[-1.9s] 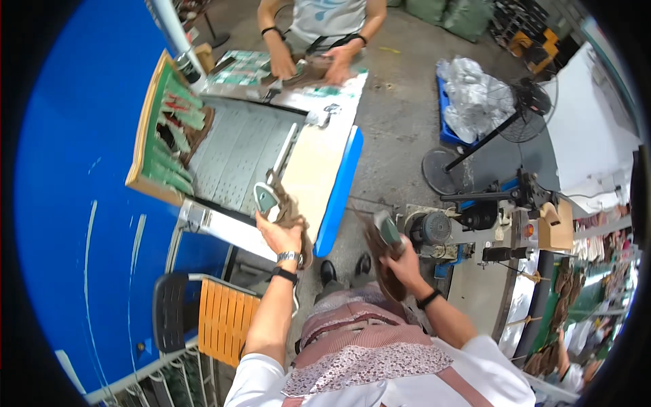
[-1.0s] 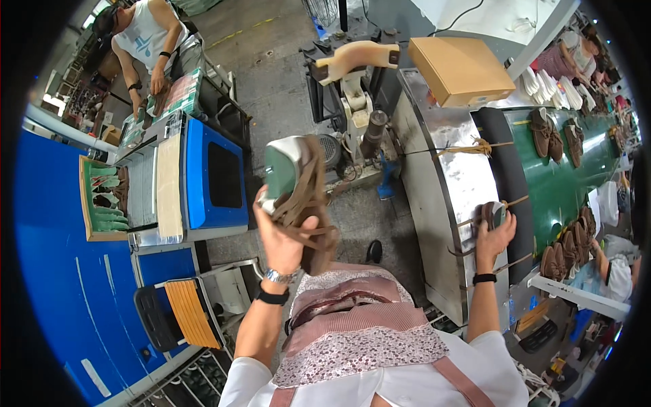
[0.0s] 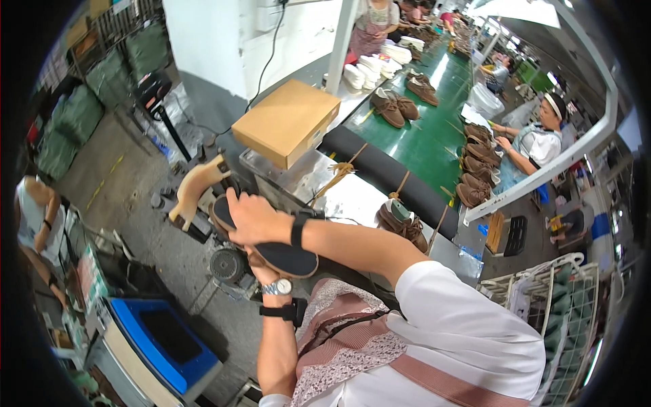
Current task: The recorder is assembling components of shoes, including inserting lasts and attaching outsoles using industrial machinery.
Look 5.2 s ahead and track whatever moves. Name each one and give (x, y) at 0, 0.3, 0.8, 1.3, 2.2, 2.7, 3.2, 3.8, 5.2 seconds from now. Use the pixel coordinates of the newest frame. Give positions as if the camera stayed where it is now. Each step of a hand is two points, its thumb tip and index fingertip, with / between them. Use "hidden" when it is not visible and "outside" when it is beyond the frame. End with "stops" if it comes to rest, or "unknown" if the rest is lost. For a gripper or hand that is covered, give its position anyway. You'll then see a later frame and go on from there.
brown lace-up shoe: (267, 239) (269, 241) (262, 243) (273, 296) (319, 197) (334, 203) (340, 195) stops
brown lace-up shoe: (403, 225) (403, 225) (403, 225) (403, 225) (403, 225) (402, 228) (353, 226) (273, 230) (267, 242)
green plastic shoe last: hidden hidden hidden (247, 236) (442, 239) (445, 253) stops
left hand: (243, 244)/(257, 232) (266, 269)/(283, 259) (240, 249)/(261, 233) (255, 302)/(262, 290) (322, 216)/(304, 204) (331, 236)/(322, 216) (326, 230)/(347, 226) (250, 237)/(273, 221) (245, 246)/(264, 232)
right hand: (235, 231)/(237, 195) (241, 237)/(250, 208) (239, 238)/(250, 202) (272, 221)/(261, 235) (437, 232)/(444, 234) (388, 230)/(400, 214) (382, 197)/(361, 188) (254, 223)/(262, 192) (249, 244)/(253, 207)

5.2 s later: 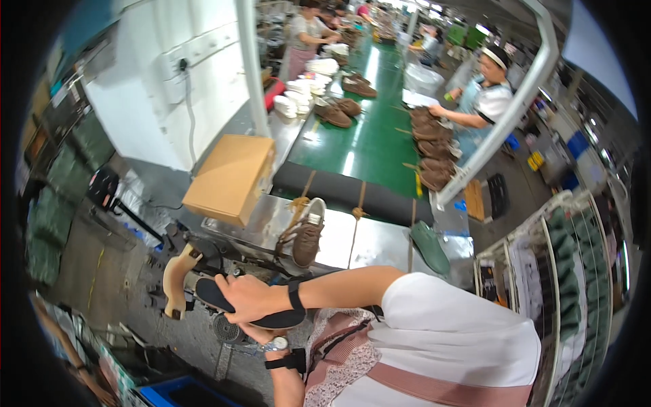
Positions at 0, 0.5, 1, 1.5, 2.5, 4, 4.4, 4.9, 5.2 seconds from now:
brown lace-up shoe: (307, 232) (307, 232) (307, 232) (307, 232) (304, 215) (379, 148) (379, 148) (379, 148) hidden
brown lace-up shoe: (249, 302) (247, 303) (260, 314) (297, 384) (312, 245) (378, 166) (378, 166) (378, 166) hidden
green plastic shoe last: (430, 247) (430, 247) (430, 247) (430, 247) (430, 247) (428, 274) (425, 278) (411, 308) (419, 372)
green plastic shoe last: hidden hidden hidden (222, 325) (435, 245) (432, 257) (429, 259) (413, 281) (388, 292)
left hand: (232, 311)/(245, 292) (231, 310)/(247, 293) (241, 330)/(253, 311) (288, 389)/(277, 380) (314, 243)/(301, 226) (411, 204)/(409, 202) (429, 263)/(418, 259) (415, 289)/(411, 293) (364, 297)/(369, 291)
right hand: (232, 310)/(223, 277) (231, 314)/(224, 278) (251, 330)/(246, 287) (218, 311)/(214, 318) (436, 250)/(441, 236) (414, 280)/(431, 278) (403, 280)/(428, 292) (399, 318)/(413, 319) (397, 382)/(409, 381)

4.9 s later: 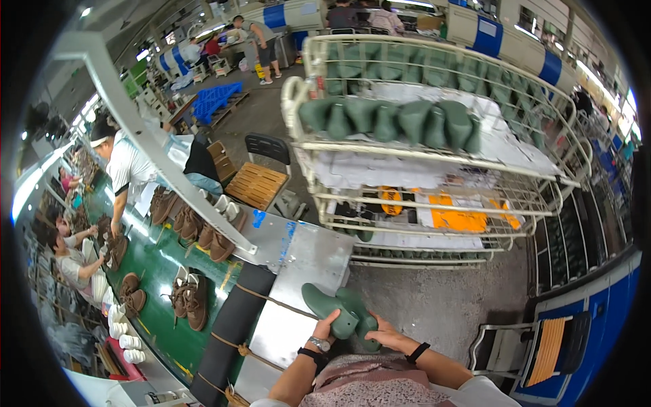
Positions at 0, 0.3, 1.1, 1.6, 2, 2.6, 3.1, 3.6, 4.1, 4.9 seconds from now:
green plastic shoe last: (359, 317) (436, 311) (544, 282) (558, 230) (549, 184) (510, 135) (475, 112) (430, 101) (378, 123) (363, 163)
green plastic shoe last: (329, 309) (335, 321) (436, 283) (466, 250) (487, 223) (507, 193) (486, 170) (464, 148) (415, 147) (385, 166)
left hand: (338, 309)/(342, 308) (336, 345)/(331, 337) (420, 295)/(415, 293) (481, 309)/(478, 312) (499, 261)/(497, 265) (517, 197)/(516, 203) (509, 178)/(510, 187) (471, 140)/(475, 152) (418, 138)/(422, 148) (383, 166)/(385, 170)
right hand: (366, 335)/(372, 311) (439, 336)/(442, 316) (541, 291)/(544, 290) (560, 237)/(558, 235) (553, 190)/(550, 186) (516, 136)/(511, 135) (482, 111)/(475, 111) (438, 100)/(428, 101) (386, 119)/(375, 122) (382, 170)/(376, 177)

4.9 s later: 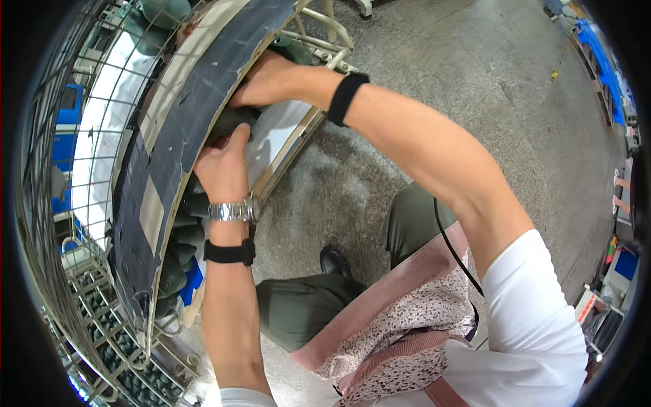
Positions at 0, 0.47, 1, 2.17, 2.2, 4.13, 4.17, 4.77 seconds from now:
left hand: (243, 124)/(233, 124) (244, 129)/(229, 129) outside/(271, 404) outside outside (52, 212)/(55, 214) (52, 207)/(55, 210) (38, 149)/(40, 151)
right hand: (221, 103)/(215, 75) (226, 89)/(228, 61) (388, 317)/(379, 297) outside/(182, 397) (178, 406)/(176, 395) (55, 145)/(58, 144) (54, 143)/(58, 142) (50, 95)/(54, 94)

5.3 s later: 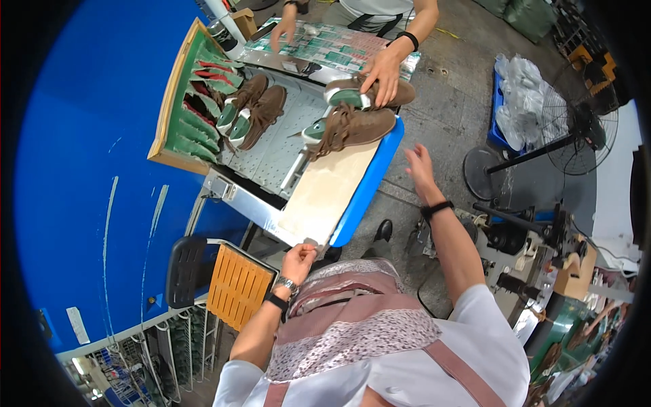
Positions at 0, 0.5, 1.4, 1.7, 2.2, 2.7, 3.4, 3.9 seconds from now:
brown lace-up shoe: (349, 130) (348, 143) (346, 149) (314, 193) (316, 209) (317, 206) (332, 241) (491, 344)
brown lace-up shoe: (371, 94) (371, 94) (360, 114) (353, 178) (344, 178) (336, 162) (475, 344) (498, 376)
green plastic shoe last: (315, 129) (311, 122) (314, 127) (297, 173) (295, 183) (295, 177) (327, 207) (509, 323)
left hand: (316, 252)/(314, 248) (341, 166)/(320, 133) (338, 154)/(324, 150) (314, 208)/(306, 201) (312, 218)/(309, 202) (309, 209)/(306, 198) (335, 236)/(323, 221) (479, 343)/(484, 335)
right hand: (407, 150)/(415, 144) (390, 170)/(395, 160) (383, 143)/(379, 133) (378, 204)/(374, 199) (349, 185)/(337, 163) (336, 183)/(348, 149) (479, 345)/(489, 348) (516, 355)/(521, 348)

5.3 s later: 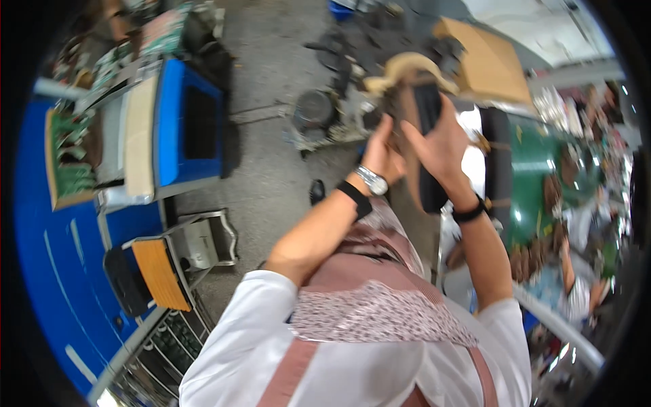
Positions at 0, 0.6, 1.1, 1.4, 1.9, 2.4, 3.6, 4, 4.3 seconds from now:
brown lace-up shoe: (419, 142) (428, 171) (362, 240) (413, 209) (481, 169) stops
brown lace-up shoe: (472, 245) (472, 245) (472, 245) (472, 245) (472, 245) (478, 238) (423, 134) (423, 143) (429, 144)
green plastic shoe last: hidden hidden (415, 144) (503, 201) (466, 289) (482, 283) hidden hidden hidden
left hand: (388, 114)/(416, 124) (400, 153)/(415, 157) (321, 238)/(316, 208) (376, 210)/(374, 187) (443, 176)/(456, 155) (438, 214)/(432, 192) (390, 120)/(415, 118) (394, 142)/(419, 149) (393, 121)/(416, 119)
right hand: (410, 124)/(441, 92) (414, 168)/(462, 143) (421, 115)/(385, 112) (473, 221)/(484, 187) (461, 284)/(478, 288) (480, 237)/(484, 233) (402, 113)/(431, 95) (410, 124)/(429, 99) (411, 128)/(443, 99)

